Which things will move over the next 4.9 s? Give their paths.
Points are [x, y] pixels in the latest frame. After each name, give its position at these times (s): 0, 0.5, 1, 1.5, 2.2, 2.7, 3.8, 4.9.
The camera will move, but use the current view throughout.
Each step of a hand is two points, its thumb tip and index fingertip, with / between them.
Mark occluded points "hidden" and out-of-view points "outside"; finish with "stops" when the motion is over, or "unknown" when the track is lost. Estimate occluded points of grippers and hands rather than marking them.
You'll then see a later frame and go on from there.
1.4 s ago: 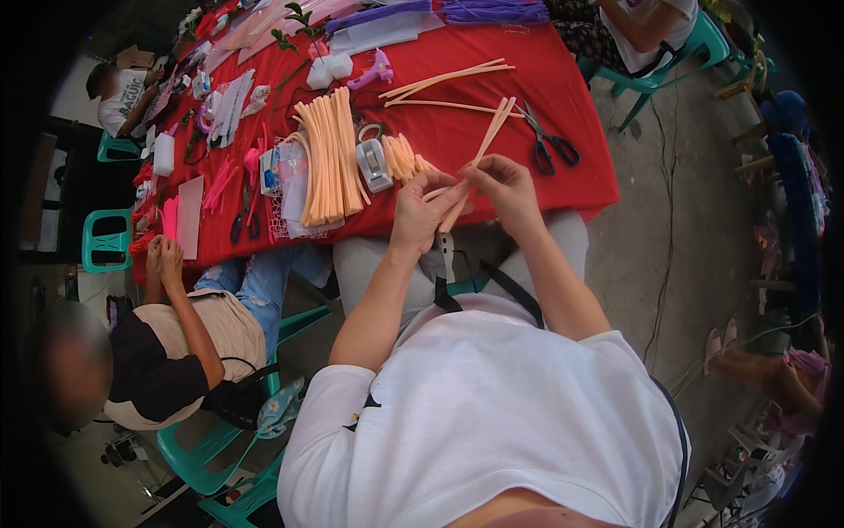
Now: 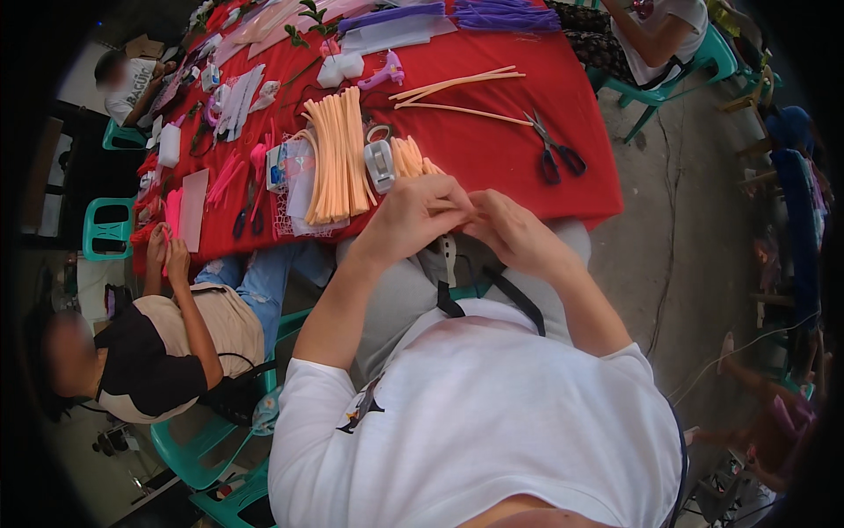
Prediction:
small bunch of peach pipe cleaners: hidden [473, 214] [468, 209] [470, 206] [465, 183] [464, 182] [465, 179] [456, 182]
left hand: [461, 215]/[463, 209] [457, 209]/[459, 205] [455, 210]/[457, 204] [460, 206]/[462, 203] [456, 194]/[452, 177] [460, 194]/[454, 172] [464, 190]/[457, 172] [447, 191]/[446, 170]
right hand: [468, 231]/[468, 198] [475, 222]/[485, 202] [472, 218]/[485, 220] [472, 212]/[473, 211] [482, 196]/[473, 197] [482, 196]/[468, 198] [477, 193]/[476, 190] [475, 191]/[466, 186]

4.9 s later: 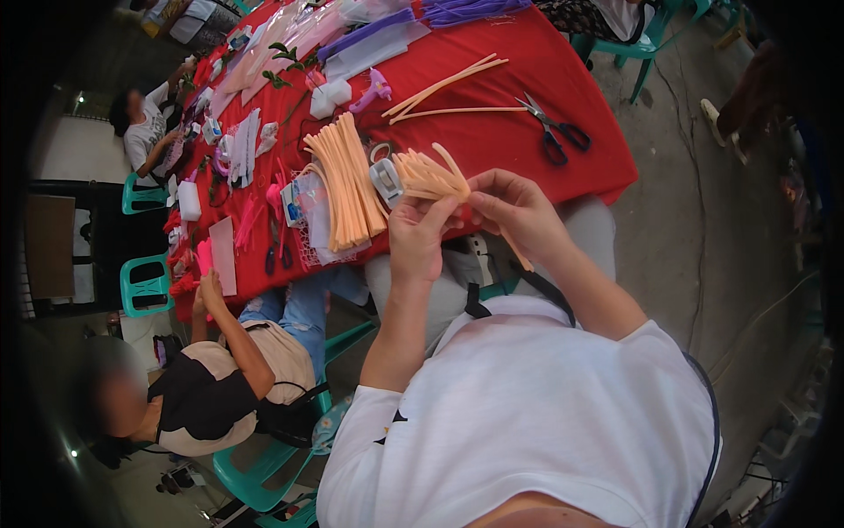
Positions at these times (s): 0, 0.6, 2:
small bunch of peach pipe cleaners: [455, 187] [471, 245] [482, 171]
left hand: [449, 198]/[444, 177] [479, 235]/[475, 229] [474, 174]/[472, 167]
right hand: [474, 194]/[466, 189] [493, 221]/[487, 216] [491, 170]/[490, 164]

